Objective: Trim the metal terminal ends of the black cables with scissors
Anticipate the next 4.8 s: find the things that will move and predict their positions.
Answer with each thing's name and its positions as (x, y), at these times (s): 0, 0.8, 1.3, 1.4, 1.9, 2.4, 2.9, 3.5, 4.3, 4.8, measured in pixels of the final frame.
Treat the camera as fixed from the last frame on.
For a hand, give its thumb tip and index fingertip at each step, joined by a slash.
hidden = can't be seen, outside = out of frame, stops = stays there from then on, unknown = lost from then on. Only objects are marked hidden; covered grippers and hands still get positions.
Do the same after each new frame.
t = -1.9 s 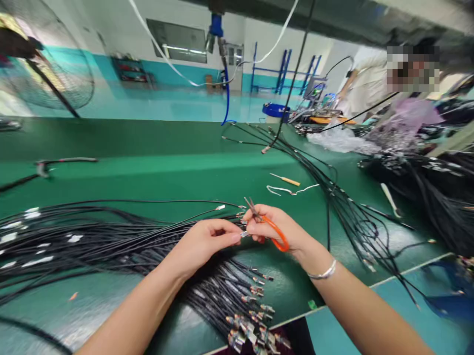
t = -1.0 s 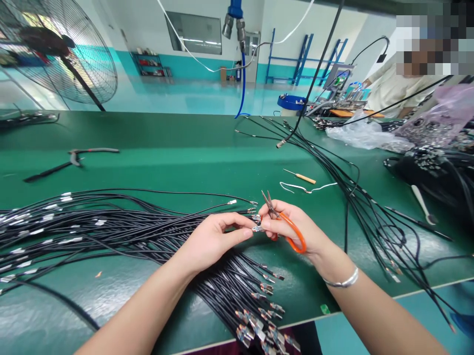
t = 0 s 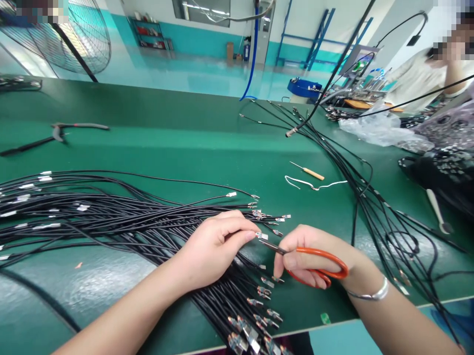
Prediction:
orange-handled scissors: (305, 260) (302, 261) (302, 263) (302, 262) (303, 262) (301, 261) (303, 262) (302, 264) (317, 242) (292, 288)
black cable with metal terminal: (238, 232) (235, 231) (235, 232) (234, 232) (235, 232) (234, 232) (234, 232) (235, 232) (236, 234) (225, 269)
left hand: (253, 233)/(263, 240) (253, 232)/(261, 242) (254, 231)/(263, 241) (254, 232)/(262, 241) (254, 233)/(262, 241) (253, 233)/(263, 240) (253, 233)/(262, 241) (254, 233)/(262, 241) (256, 235)/(263, 243) (234, 280)/(236, 274)
right hand: (281, 263)/(276, 279) (278, 258)/(271, 277) (276, 262)/(271, 279) (277, 262)/(271, 279) (277, 260)/(273, 278) (274, 262)/(270, 276) (276, 270)/(275, 278) (274, 265)/(273, 280) (285, 261)/(280, 250) (258, 282)/(261, 267)

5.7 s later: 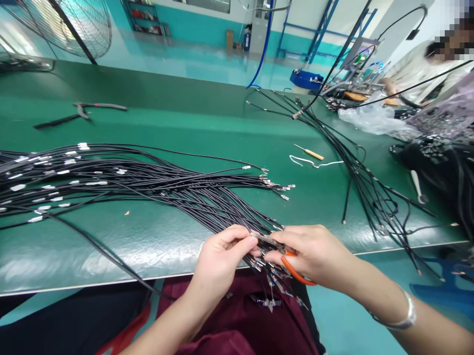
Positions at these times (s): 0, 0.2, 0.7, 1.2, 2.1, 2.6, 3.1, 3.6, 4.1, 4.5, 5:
right hand: (267, 258)/(271, 245) (267, 258)/(270, 246) (267, 256)/(269, 249) (268, 255)/(273, 250) (268, 254)/(269, 249) (268, 254)/(268, 251) (268, 254)/(270, 253) (268, 255)/(270, 253) (270, 252)/(269, 248) (270, 251)/(275, 252) (269, 249)/(280, 257)

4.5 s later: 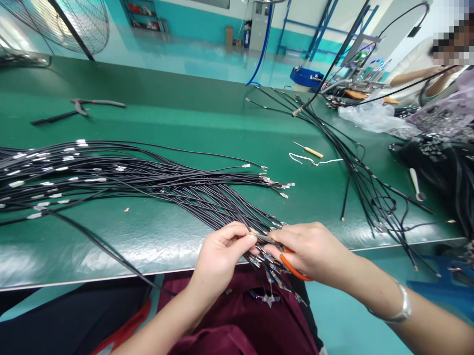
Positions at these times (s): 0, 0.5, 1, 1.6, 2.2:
orange-handled scissors: (285, 255) (285, 257) (291, 240) (295, 233) (298, 223)
black cable with metal terminal: (241, 224) (242, 224) (247, 217) (249, 214) (250, 206)
left hand: (257, 237)/(257, 252) (257, 238)/(258, 252) (261, 226)/(259, 233) (262, 219)/(267, 223) (251, 217)/(256, 212)
right hand: (269, 247)/(274, 248) (268, 245)/(279, 253) (263, 234)/(268, 226) (265, 228)/(271, 216) (275, 215)/(278, 210)

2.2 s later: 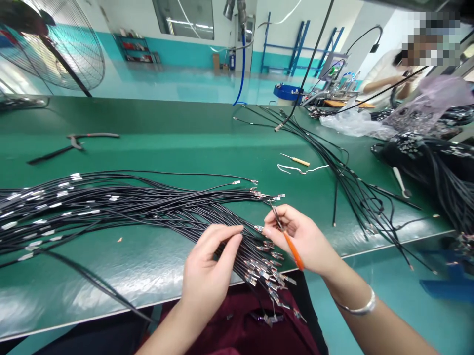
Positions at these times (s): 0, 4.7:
left hand: (243, 236)/(248, 230) outside
right hand: (265, 231)/(268, 225) (178, 23)/(178, 28)

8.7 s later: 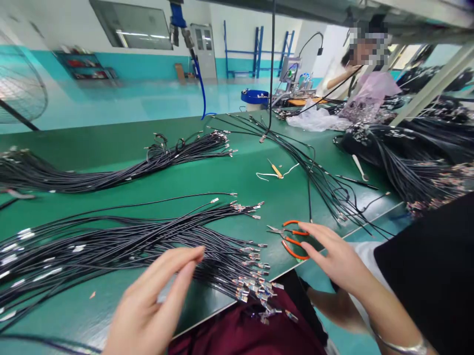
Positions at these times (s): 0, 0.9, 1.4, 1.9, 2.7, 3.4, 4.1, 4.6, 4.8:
orange-handled scissors: (291, 238) (301, 230) (236, 221) (232, 228) (230, 230) (213, 216) (222, 226) (236, 253) (239, 264)
black cable with metal terminal: (200, 205) (199, 207) (200, 231) (193, 239) (197, 246) (184, 237) (194, 235) (202, 258) (204, 266)
left hand: (188, 281)/(203, 250) (211, 205)/(215, 206) (211, 231)/(217, 224) (207, 238)/(210, 237) (213, 242)/(215, 246) (196, 240)/(199, 231) (207, 241)/(211, 237) (216, 265)/(219, 261) (218, 268)/(220, 269)
right hand: (307, 245)/(299, 230) (294, 227)/(287, 216) (217, 223)/(223, 209) (214, 232)/(218, 214) (213, 240)/(213, 221) (197, 223)/(197, 209) (210, 236)/(205, 220) (219, 257)/(224, 239) (222, 266)/(225, 253)

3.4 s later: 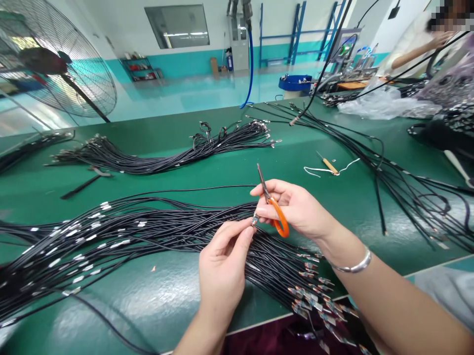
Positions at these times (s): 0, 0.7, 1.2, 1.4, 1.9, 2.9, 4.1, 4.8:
orange-handled scissors: (273, 206) (284, 219) (304, 254) (307, 268) (316, 312) stops
black cable with metal terminal: (241, 225) (252, 225) (264, 253) (266, 262) (253, 276) stops
left hand: (253, 231)/(256, 221) (263, 233)/(269, 230) (278, 263)/(278, 259) (280, 267)/(281, 268) (269, 285)/(273, 288) (267, 291)/(272, 298) (267, 291)/(271, 296) (271, 289)/(271, 293)
right hand: (257, 212)/(253, 196) (271, 229)/(263, 210) (284, 255)/(285, 234) (286, 267)/(287, 251) (298, 316)/(294, 294) (290, 307)/(292, 301) (292, 310)/(291, 303) (289, 301)/(298, 306)

